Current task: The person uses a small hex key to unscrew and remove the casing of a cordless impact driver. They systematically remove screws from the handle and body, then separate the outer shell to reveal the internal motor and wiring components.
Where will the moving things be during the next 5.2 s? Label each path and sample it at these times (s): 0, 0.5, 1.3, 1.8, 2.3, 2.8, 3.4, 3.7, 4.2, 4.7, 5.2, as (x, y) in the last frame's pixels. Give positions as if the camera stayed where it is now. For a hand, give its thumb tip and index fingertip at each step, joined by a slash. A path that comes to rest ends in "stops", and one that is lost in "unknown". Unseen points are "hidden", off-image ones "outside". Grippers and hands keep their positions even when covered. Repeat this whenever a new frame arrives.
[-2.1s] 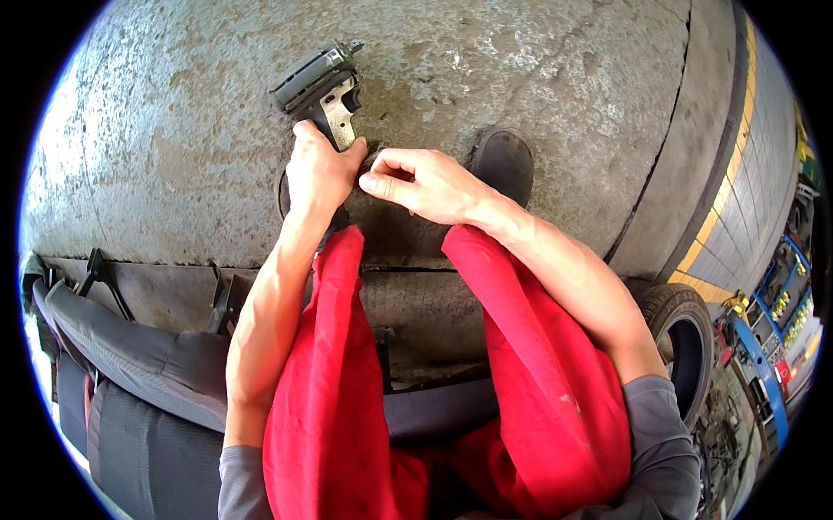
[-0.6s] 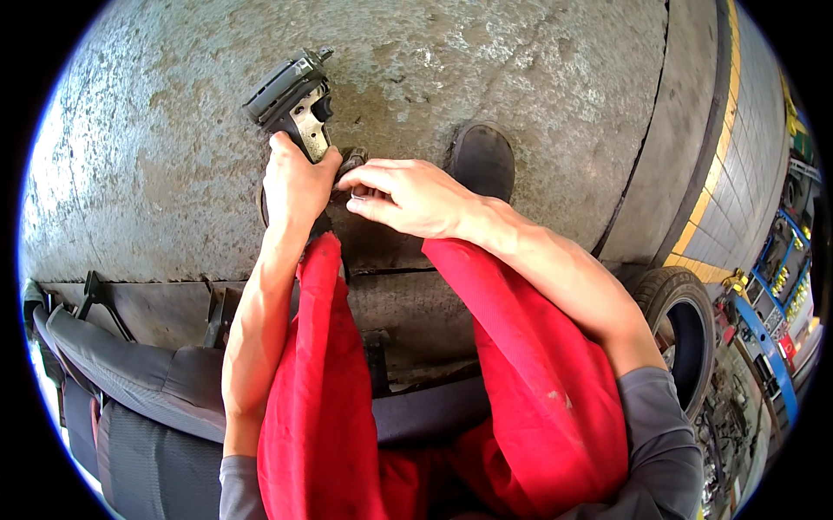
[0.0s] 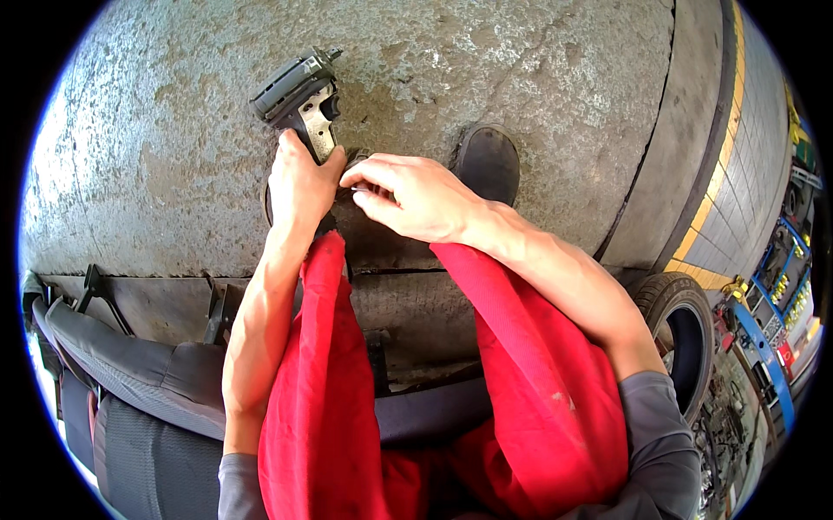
cordless impact driver body: (303, 101) (308, 105) (302, 87) (299, 74) (296, 70) (302, 70) (303, 87) stops
white handle casing half: (318, 126) (327, 134) (325, 112) (305, 96) (293, 98) (291, 96) (241, 86) (220, 131) (208, 177) (211, 193) (214, 200)
small hex key: (359, 190) (403, 127) (452, 87) stops
left hand: (337, 149)/(296, 141) (357, 200)/(306, 137) (343, 154)/(312, 111) (319, 112)/(293, 83) (313, 97)/(294, 86) (295, 94)/(284, 76) (241, 88)/(236, 71) (199, 126)/(202, 109) (160, 200)/(175, 169) (165, 232)/(177, 196) (167, 238)/(180, 203)
right hand: (358, 199)/(357, 185) (398, 137)/(392, 139) (385, 130)/(376, 100) (332, 101)/(322, 85) (333, 92)/(315, 91) (341, 98)/(323, 96) (366, 114)/(347, 106) (371, 117)/(352, 102) (377, 124)/(362, 98) (379, 115)/(374, 83) (390, 120)/(382, 94)

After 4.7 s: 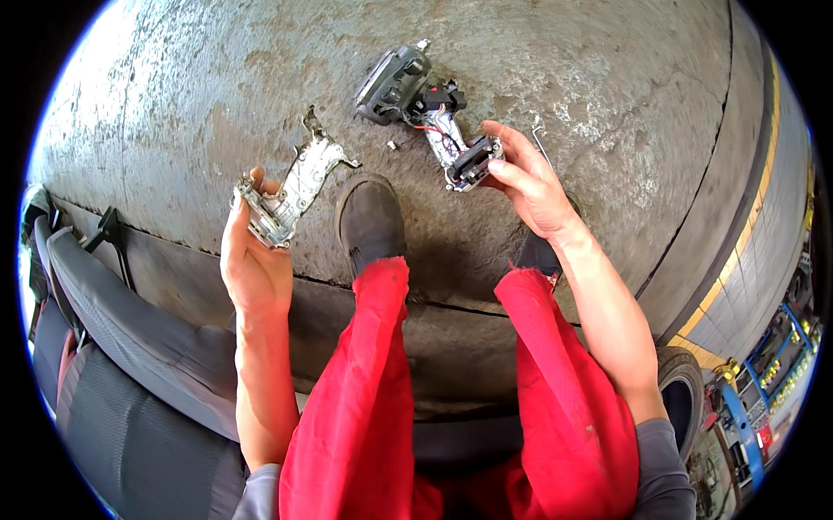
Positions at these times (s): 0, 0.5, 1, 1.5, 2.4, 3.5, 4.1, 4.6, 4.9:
white handle casing half: (299, 182) (297, 190) (356, 214) (422, 259) (429, 268) (433, 270) (436, 267) stops
left hand: (236, 205)/(258, 172) (232, 211)/(256, 180) (255, 221)/(295, 184) (308, 227)/(369, 199) (305, 213)/(371, 218) (301, 211)/(369, 221) (318, 215)/(388, 217) (323, 217)/(396, 217) (308, 212)/(400, 213)
right hand: (492, 161)/(483, 127) (502, 169)/(487, 139) (493, 293)/(469, 275) (498, 285)/(467, 192) (492, 292)/(468, 237) (500, 291)/(472, 243) (495, 254)/(481, 238) (494, 246)/(484, 232) (504, 241)/(484, 231)

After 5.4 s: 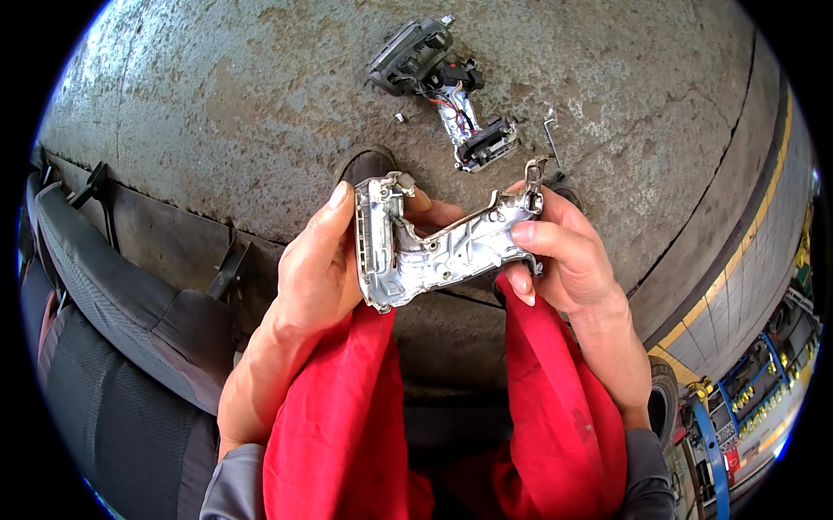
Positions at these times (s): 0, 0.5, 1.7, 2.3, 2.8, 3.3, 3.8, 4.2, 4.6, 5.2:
white handle casing half: (446, 250) (450, 251) (462, 240) (456, 253) (453, 265) (464, 266) (490, 285) (522, 283) (518, 286) (513, 276)
small dark screw: hidden hidden hidden hidden hidden hidden (440, 222) (437, 208) (419, 209) hidden
right hand: (523, 225)/(498, 209) (531, 225)/(502, 209) (520, 253)/(518, 229) (516, 272)/(511, 248) (501, 264)/(494, 234) (513, 247)/(495, 225) (540, 256)/(521, 232) (573, 257)/(553, 236) (569, 256)/(550, 234) (573, 261)/(557, 235)

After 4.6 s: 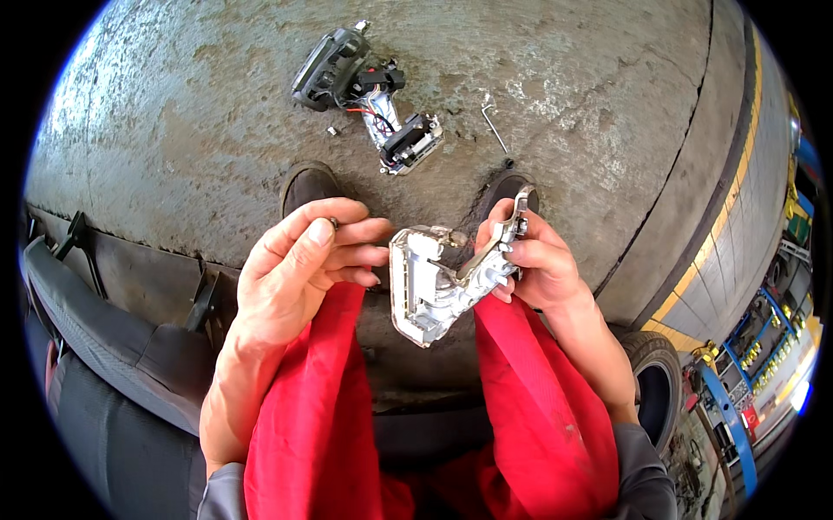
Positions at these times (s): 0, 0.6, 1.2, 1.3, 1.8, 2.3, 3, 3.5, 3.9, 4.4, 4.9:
white handle casing half: (458, 286) (446, 276) (464, 258) (531, 172) (559, 122) (572, 123) (556, 86) stops
small black ring-shaped part: (508, 162) (508, 162) (508, 162) (508, 162) (508, 162) (508, 162) (508, 162) (515, 156) (522, 149) (508, 202) (487, 210)
left hand: (309, 224)/(353, 204) (344, 239)/(355, 220) (346, 241)/(357, 224) (335, 228)/(348, 211) (343, 227)/(352, 209) (357, 169)/(364, 156) (458, 89)/(454, 77) (398, 48)/(389, 36) (365, 122)/(368, 104) (477, 220)/(482, 188) (455, 219)/(467, 196)
right hand: (513, 247)/(490, 225) (513, 251)/(495, 225) (538, 227)/(515, 210) (586, 193)/(579, 180) (563, 164)/(572, 151) (589, 143)/(593, 137) (567, 126)/(578, 127) (497, 169)/(510, 162) (524, 158)/(519, 141) (517, 220)/(522, 188) (501, 233)/(505, 205)

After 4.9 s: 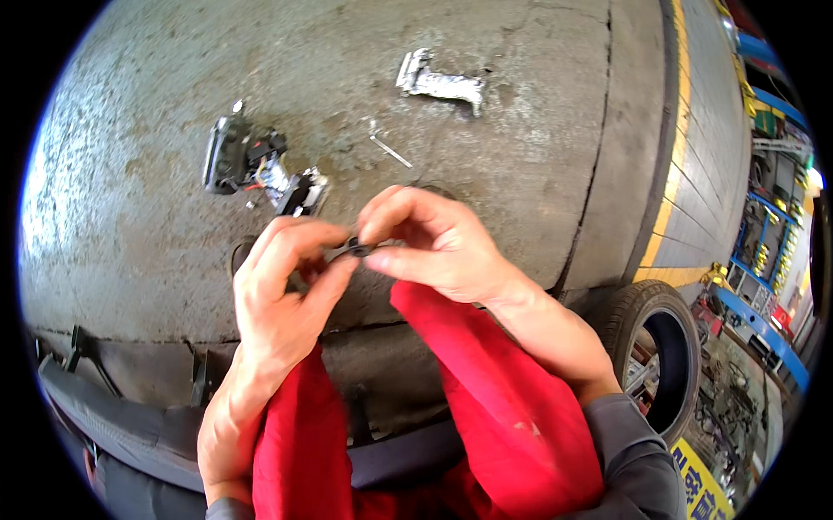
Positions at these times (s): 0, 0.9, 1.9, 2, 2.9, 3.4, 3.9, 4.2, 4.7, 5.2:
small black ring-shaped part: (358, 246) (487, 83) (481, 77) (485, 79) hidden hidden hidden hidden (463, 123) (428, 138)
small silver-white part: (251, 204) (251, 204) (251, 204) (251, 204) (251, 204) (251, 204) (251, 204) (251, 204) (250, 205) (298, 253)
left hand: (340, 261)/(335, 240) (324, 253)/(320, 229) (303, 259)/(298, 242) unknown
right hand: (374, 262)/(367, 237) (490, 82)/(490, 81) (480, 76)/(483, 80) (486, 76)/(486, 81) (477, 78)/(489, 77) (476, 78)/(488, 78) (445, 120)/(456, 115) (455, 126)/(469, 118) (458, 127)/(476, 118) (357, 234)/(356, 224)

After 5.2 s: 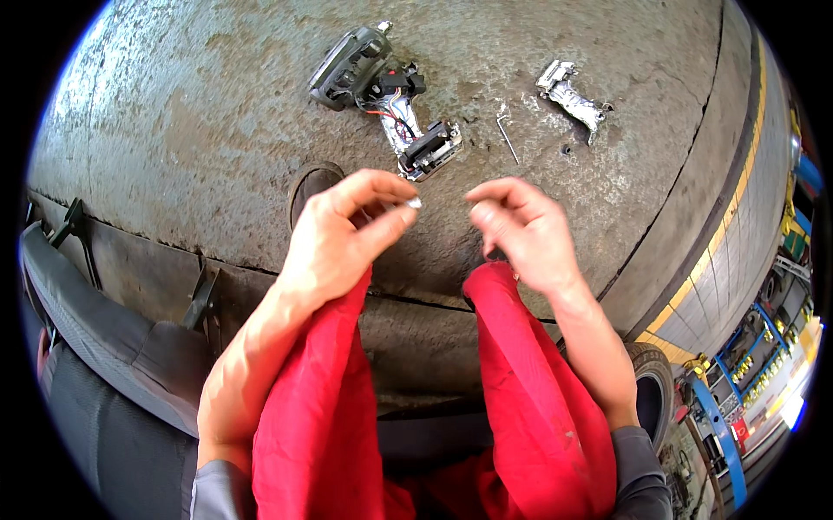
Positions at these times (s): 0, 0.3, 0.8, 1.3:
small silver-white part: (414, 203) (443, 227) (506, 73) (523, 84)
left hand: (404, 214)/(401, 194) (430, 234)/(429, 204) (366, 119)/(367, 126) (389, 92)/(391, 102)
right hand: (478, 208)/(474, 197) (447, 230)/(443, 215) (505, 71)/(508, 70) (424, 82)/(425, 88)

